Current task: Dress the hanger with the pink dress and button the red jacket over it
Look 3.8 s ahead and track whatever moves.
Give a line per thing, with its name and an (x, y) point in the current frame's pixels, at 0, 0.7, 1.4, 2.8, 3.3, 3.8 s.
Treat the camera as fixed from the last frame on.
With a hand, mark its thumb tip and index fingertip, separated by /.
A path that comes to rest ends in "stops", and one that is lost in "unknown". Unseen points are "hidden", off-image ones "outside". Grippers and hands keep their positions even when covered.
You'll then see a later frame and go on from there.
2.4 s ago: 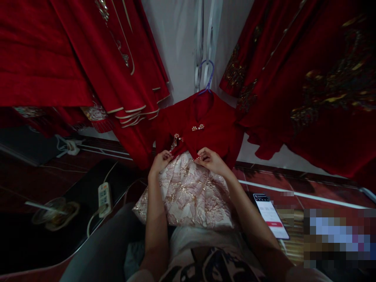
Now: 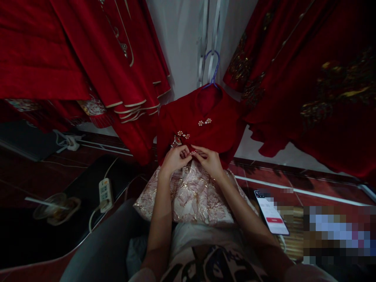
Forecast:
red jacket with flower clasps: (201, 127) (201, 128) (202, 127) (202, 128) (204, 128) (209, 129)
left hand: (190, 157)/(190, 157) (185, 153)/(181, 153) (190, 155)/(190, 153) (186, 137)/(187, 137) (197, 132)/(198, 135) (211, 125)/(210, 123)
right hand: (194, 154)/(191, 145) (204, 147)/(202, 144) (196, 152)/(197, 149) (206, 165)/(203, 160) (209, 168)/(206, 165) (215, 168)/(211, 165)

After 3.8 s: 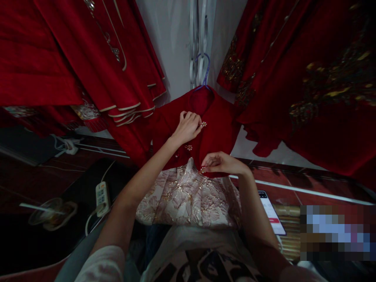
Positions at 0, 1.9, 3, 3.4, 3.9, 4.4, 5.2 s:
red jacket with flower clasps: (201, 132) (206, 117) (205, 127) stops
pink brocade dress: (189, 194) (192, 178) stops
left hand: (202, 127)/(202, 125) (164, 105)/(166, 113) (200, 130)/(200, 133) (198, 130)/(199, 133) (197, 131)/(197, 134) (200, 127)/(201, 131) (158, 115)/(159, 117)
right hand: (206, 170)/(203, 167) (234, 103)/(235, 114) (233, 110)/(228, 112) (256, 118)/(254, 119) (256, 115)/(253, 115) (237, 103)/(235, 102) (238, 102)/(236, 105)

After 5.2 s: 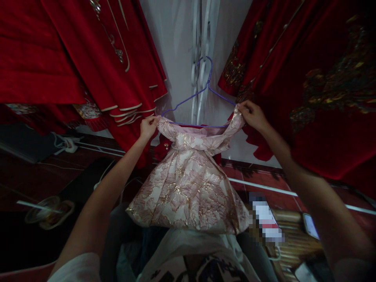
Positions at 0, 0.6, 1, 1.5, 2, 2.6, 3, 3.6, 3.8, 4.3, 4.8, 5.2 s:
red jacket with flower clasps: (200, 127) (197, 131) (194, 133) (157, 135) (170, 136) (166, 134) (165, 134) (207, 116) (208, 117) (210, 120) (209, 118) (206, 121)
pink brocade dress: (189, 183) (190, 184) (189, 184) (188, 186) (190, 190) hidden hidden (195, 189) stops
left hand: (159, 116)/(160, 118) (167, 133)/(166, 132) (163, 135)/(164, 133) (160, 101)/(156, 105) (185, 95)/(182, 101) (181, 103)/(176, 106) (168, 102)/(166, 101) (172, 112)/(173, 111) (172, 114)/(174, 111) (171, 113)/(168, 113) (167, 91)/(162, 95) (189, 127)/(190, 124)

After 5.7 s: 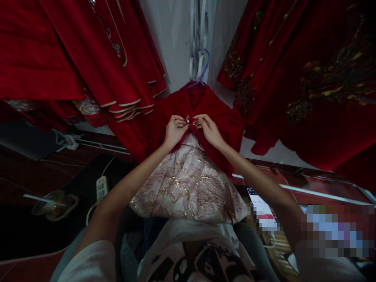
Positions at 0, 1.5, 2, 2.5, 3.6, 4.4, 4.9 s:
red jacket with flower clasps: (197, 118) (197, 117) (197, 117) (197, 120) (197, 126) stops
left hand: (188, 125)/(183, 121) (193, 127)/(193, 128) (197, 127)/(198, 126) (170, 147)/(170, 141) (214, 149)/(215, 147) (175, 136)/(171, 134) (173, 134)/(173, 130)
right hand: (198, 119)/(194, 119) (194, 124)/(194, 119) (197, 124)/(198, 117) (211, 146)/(214, 140) (222, 135)/(223, 135) (191, 145)/(197, 139) (176, 132)/(176, 130)

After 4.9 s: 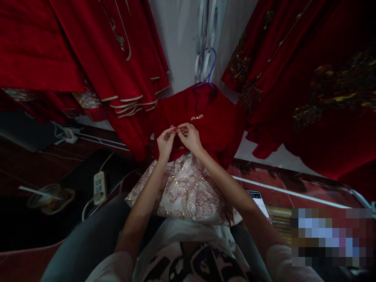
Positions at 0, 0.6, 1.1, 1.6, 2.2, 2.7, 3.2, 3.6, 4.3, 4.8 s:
left hand: (175, 133)/(175, 129) (176, 133)/(175, 129) (175, 141)/(172, 137) (184, 154)/(179, 149) (184, 156)/(183, 155) (180, 152)/(180, 151) (184, 155)/(182, 153) (183, 156)/(182, 153) (183, 156)/(182, 152) (185, 157)/(183, 155)
right hand: (178, 131)/(178, 129) (180, 130)/(178, 129) (191, 132)/(189, 132) (195, 154)/(197, 151) (188, 153)/(189, 149) (186, 151)/(185, 148) (186, 151)/(185, 148) (186, 152)/(185, 149) (198, 145)/(198, 145) (188, 155)/(187, 152)

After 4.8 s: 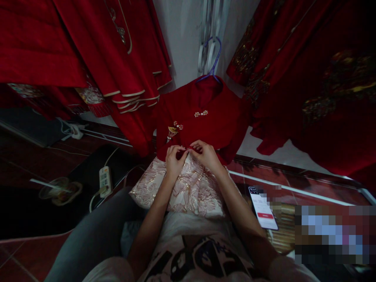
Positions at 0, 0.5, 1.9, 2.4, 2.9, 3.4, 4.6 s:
red jacket with flower clasps: (202, 119) (203, 121) (208, 124) (205, 124) (209, 101) (209, 107) (211, 123)
pink brocade dress: (190, 185) (190, 185) (190, 185) (190, 185) (190, 185) (193, 168) (192, 173)
left hand: (187, 152)/(185, 150) (177, 130)/(178, 129) (206, 117)/(206, 114) (206, 111)/(207, 105) (173, 91)/(166, 86) (161, 93)/(164, 99) (203, 121)/(199, 123)
right hand: (191, 150)/(190, 147) (198, 150)/(198, 149) (216, 155)/(214, 153) (225, 118)/(219, 117) (227, 105)/(236, 98) (240, 97)/(240, 106) (242, 115)/(241, 117)

